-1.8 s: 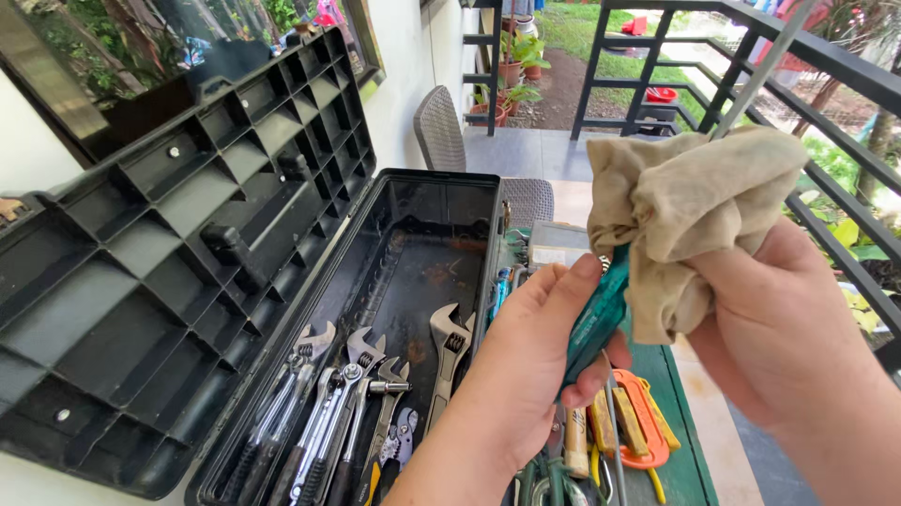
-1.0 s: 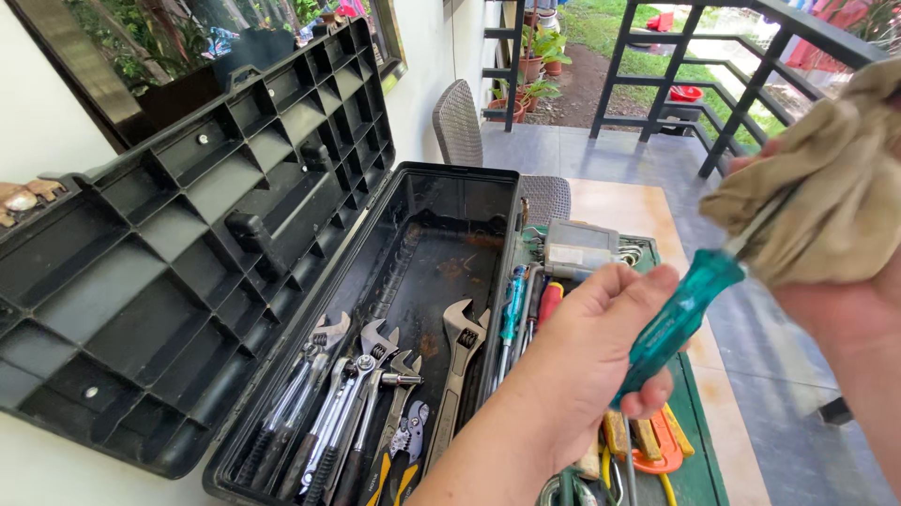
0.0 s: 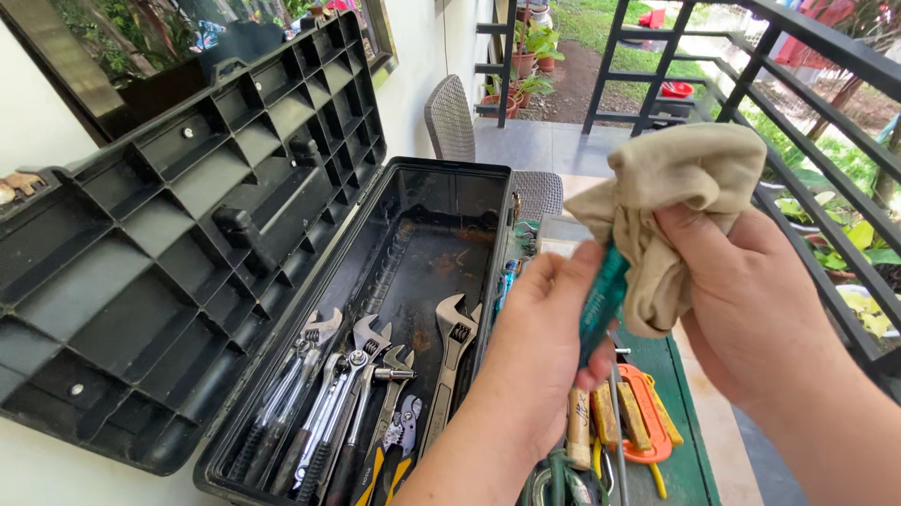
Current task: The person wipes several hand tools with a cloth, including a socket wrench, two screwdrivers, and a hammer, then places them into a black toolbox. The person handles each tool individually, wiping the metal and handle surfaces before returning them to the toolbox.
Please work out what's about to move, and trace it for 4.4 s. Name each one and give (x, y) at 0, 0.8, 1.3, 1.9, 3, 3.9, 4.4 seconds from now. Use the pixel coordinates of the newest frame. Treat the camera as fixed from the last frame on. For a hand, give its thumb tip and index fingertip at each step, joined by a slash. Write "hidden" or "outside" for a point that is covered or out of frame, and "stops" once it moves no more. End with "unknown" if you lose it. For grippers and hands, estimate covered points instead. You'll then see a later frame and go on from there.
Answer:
beige cloth: (673, 208) (596, 281) (583, 270) (570, 309) (564, 317) (594, 312) (603, 297)
teal-handled screwdriver: (614, 267) (586, 202) (536, 205) (505, 232) (504, 240) (498, 238) (532, 212)
left hand: (583, 245)/(592, 286) (541, 224)/(544, 245) (516, 220)/(569, 195) (517, 215)/(521, 215) (505, 213)/(517, 222) (524, 227)/(529, 225) (535, 221)/(541, 228)
right hand: (681, 199)/(648, 190) (585, 273)/(543, 251) (581, 258)/(551, 246) (579, 343)/(542, 262) (568, 313)/(551, 295) (591, 325)/(564, 262) (601, 327)/(583, 260)

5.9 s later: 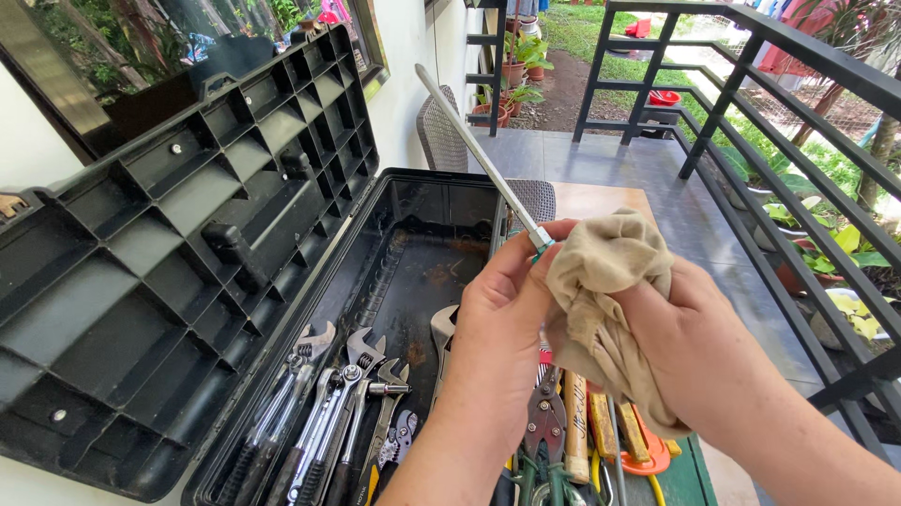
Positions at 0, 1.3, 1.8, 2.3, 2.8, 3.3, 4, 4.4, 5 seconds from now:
beige cloth: (608, 292) (707, 218) (770, 175) (626, 279) (783, 201) (650, 328) (672, 350) (608, 377) (612, 382)
teal-handled screwdriver: (543, 249) (625, 297) (655, 333) (588, 364) (574, 293) (605, 273) (584, 287) (529, 282) (524, 282)
left hand: (561, 250)/(580, 229) (616, 296)/(628, 316) (648, 310)/(650, 365) (604, 310)/(616, 351) (572, 275)/(593, 325) (594, 295)/(618, 286) (595, 287)/(631, 292) (556, 273)/(571, 290) (538, 270)/(563, 286)
right hand: (613, 285)/(587, 275) (757, 194)/(690, 187) (791, 150)/(750, 152) (648, 265)/(608, 252) (822, 181)/(763, 157) (656, 329)/(614, 335) (676, 328)/(623, 344) (622, 401)/(604, 310) (637, 417)/(619, 317)

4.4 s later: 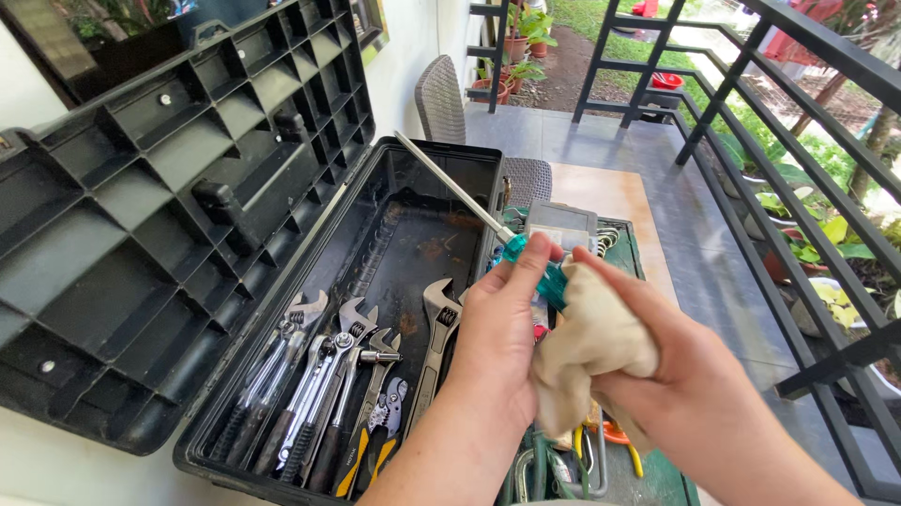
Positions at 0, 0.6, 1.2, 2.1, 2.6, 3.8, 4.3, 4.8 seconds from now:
beige cloth: (591, 344) (595, 349) (670, 374) (618, 365) (655, 288) (770, 250) (699, 296) (706, 313)
teal-handled screwdriver: (518, 249) (514, 249) (549, 230) (583, 290) (611, 324) (338, 285) (386, 425) (384, 440)
left hand: (546, 239)/(560, 258) (528, 236)/(552, 253) (558, 225)/(591, 246) (595, 240)/(629, 263) (606, 268)/(631, 265) (365, 290)/(354, 302) (390, 447)/(358, 426) (390, 451)/(359, 436)
right hand: (604, 366)/(591, 280) (617, 382)/(605, 286) (655, 343)/(623, 294) (610, 343)/(576, 332) (643, 273)/(622, 260) (791, 232)/(751, 227) (711, 272)/(686, 264) (716, 288)/(691, 286)

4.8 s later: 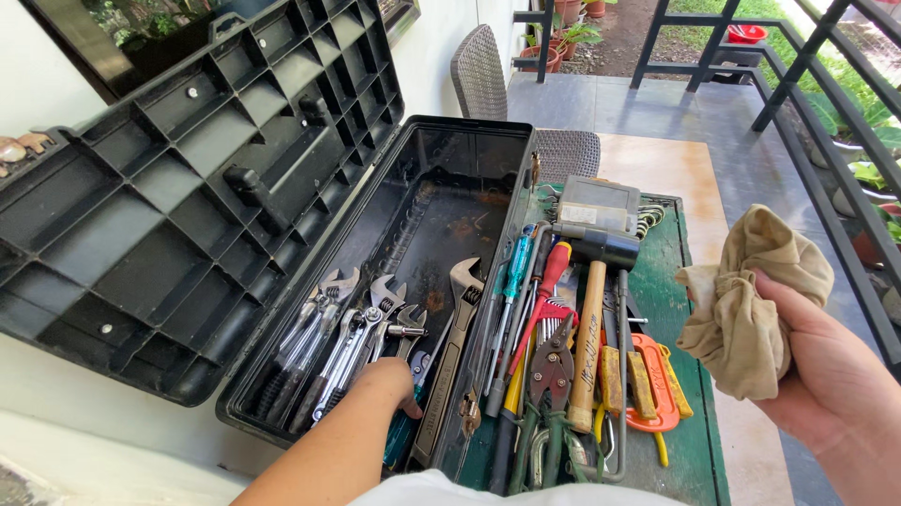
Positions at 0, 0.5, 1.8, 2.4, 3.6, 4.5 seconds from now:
beige cloth: (749, 302) (739, 295) (768, 317) (882, 398) (604, 241) (551, 298)
teal-handled screwdriver: (408, 408) (424, 416) stops
teal-handled screwdriver: (514, 281) (514, 281) (514, 281) (527, 284) (565, 242) (525, 306)
left hand: (415, 418)/(388, 402) (428, 435)/(398, 439) (537, 229)/(543, 218) (540, 264)/(541, 235) (603, 366)/(540, 326) (474, 258)/(511, 223)
right hand: (762, 275)/(734, 271) (755, 270)/(726, 263) (785, 293)/(752, 286) outside/(872, 356) (589, 231)/(561, 233) (531, 298)/(523, 278)

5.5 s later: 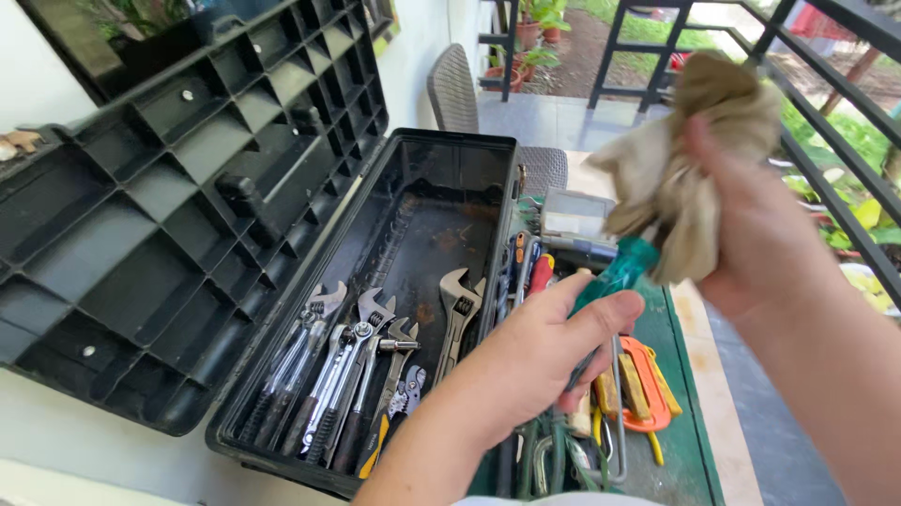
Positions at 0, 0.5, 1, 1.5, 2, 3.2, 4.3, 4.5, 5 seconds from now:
beige cloth: (687, 162) (593, 214) (636, 214) (652, 169) (696, 121) (650, 157) (616, 149) (604, 169) (772, 50)
teal-handled screwdriver: (633, 259) (554, 314) (595, 274) (609, 270) (620, 251) (573, 257) (580, 234) (569, 247) (615, 230)
left hand: (629, 305)/(624, 333) (561, 270)/(574, 342) (590, 283)/(611, 354) (592, 284)/(623, 344) (595, 282)/(615, 338) (537, 246)/(578, 334) (572, 257)/(597, 286) (597, 277)/(561, 279) (589, 283)/(585, 299)
right hand: (705, 133)/(673, 128) (608, 209)/(584, 196) (654, 193)/(620, 173) (671, 173)/(639, 165) (679, 123)/(643, 118) (625, 179)/(572, 178) (613, 159)/(574, 157) (619, 173)/(587, 162) (766, 51)/(727, 47)

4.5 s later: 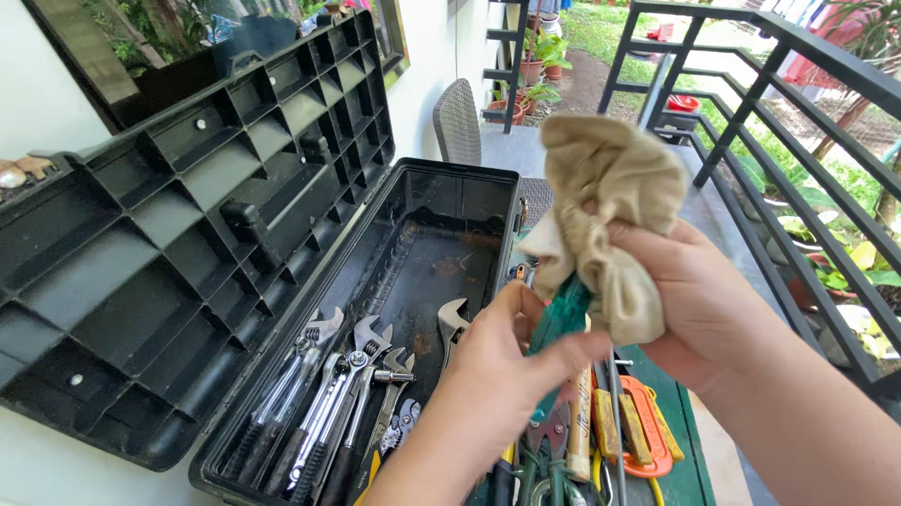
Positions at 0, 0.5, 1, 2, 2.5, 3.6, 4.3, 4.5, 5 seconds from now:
beige cloth: (605, 218) (763, 113) (572, 266) (583, 309) (571, 348) (633, 386) (548, 360) (620, 379) (580, 321)
teal-handled screwdriver: (572, 298) (618, 284) (534, 212) (528, 320) (514, 307) (523, 284) (492, 289) (501, 282) (555, 255)
left hand: (600, 327)/(563, 325) (591, 332)/(588, 346) (524, 293)/(502, 221) (515, 266)/(525, 256) (488, 268)/(494, 264) (502, 258)/(508, 253) (468, 248)/(467, 246) (474, 254)/(479, 246) (487, 260)/(517, 240)
right hand: (619, 223)/(589, 210) (757, 114)/(720, 108) (564, 271)/(538, 245) (572, 298)/(541, 290) (555, 315)/(522, 293) (598, 389)/(549, 303) (570, 389)/(562, 283) (564, 355)/(555, 300) (570, 312)/(566, 227)

